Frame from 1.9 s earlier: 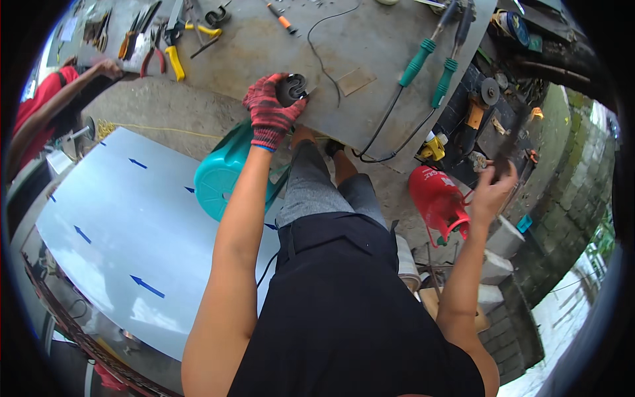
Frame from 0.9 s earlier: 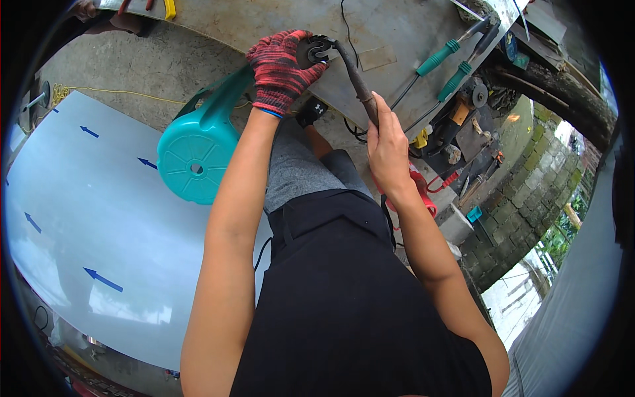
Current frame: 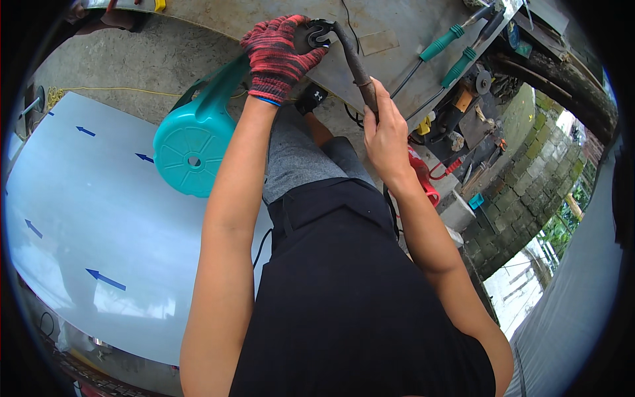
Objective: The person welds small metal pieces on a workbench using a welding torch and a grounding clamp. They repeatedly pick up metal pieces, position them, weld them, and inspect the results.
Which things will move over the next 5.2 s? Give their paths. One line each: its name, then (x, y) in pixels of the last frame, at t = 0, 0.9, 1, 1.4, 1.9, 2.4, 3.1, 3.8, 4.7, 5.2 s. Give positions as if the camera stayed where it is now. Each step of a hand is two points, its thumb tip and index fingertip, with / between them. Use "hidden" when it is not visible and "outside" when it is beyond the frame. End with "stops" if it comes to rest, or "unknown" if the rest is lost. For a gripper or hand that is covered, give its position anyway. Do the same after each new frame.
long dark metal tool with hooked tip: (361, 75) (367, 73) (368, 73) (372, 72) (371, 72) (372, 70) stops
right hand: (370, 108)/(375, 76) (380, 107)/(381, 72) (381, 106)/(382, 72) (387, 106)/(386, 72) (388, 106)/(386, 71) (388, 106)/(386, 71) (387, 103)/(386, 69) (393, 103)/(390, 68) stops

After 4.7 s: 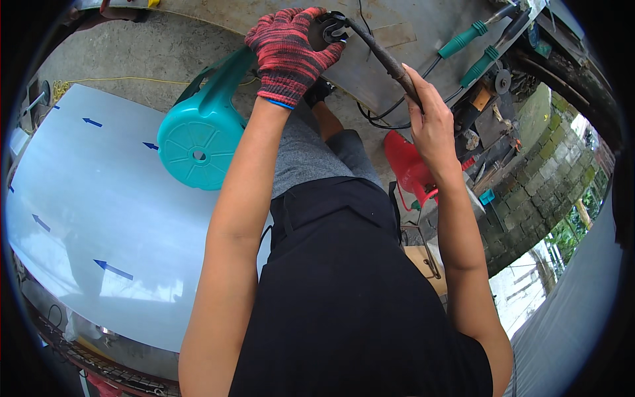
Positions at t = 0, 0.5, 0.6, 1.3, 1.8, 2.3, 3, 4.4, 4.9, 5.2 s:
long dark metal tool with hooked tip: (391, 66) (390, 65) (390, 64) (431, 80) (518, 139) (509, 144) (505, 131) (507, 139) stops
left hand: (334, 48)/(321, 13) (336, 48)/(320, 12) (336, 46)/(319, 10) (329, 48)/(311, 11) (243, 46)/(236, 29) (222, 133)/(216, 118) (215, 150)/(209, 134) unknown
right hand: (413, 102)/(407, 65) (412, 101)/(407, 64) (411, 101)/(407, 64) (421, 125)/(432, 96) (485, 154)/(498, 147) (489, 144)/(499, 147) (487, 131)/(495, 133) unknown

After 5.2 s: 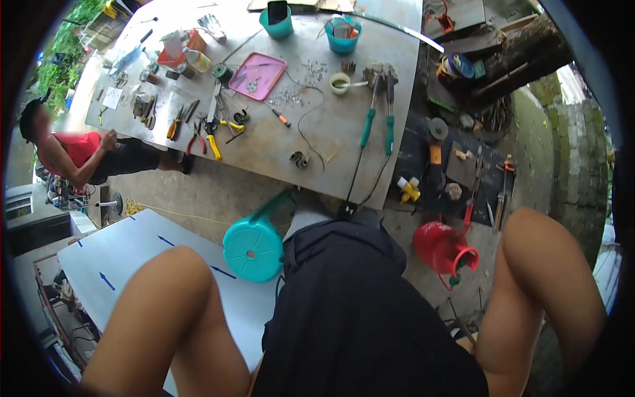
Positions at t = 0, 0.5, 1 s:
small curved dark metal piece: (299, 159) (299, 159) (317, 172)

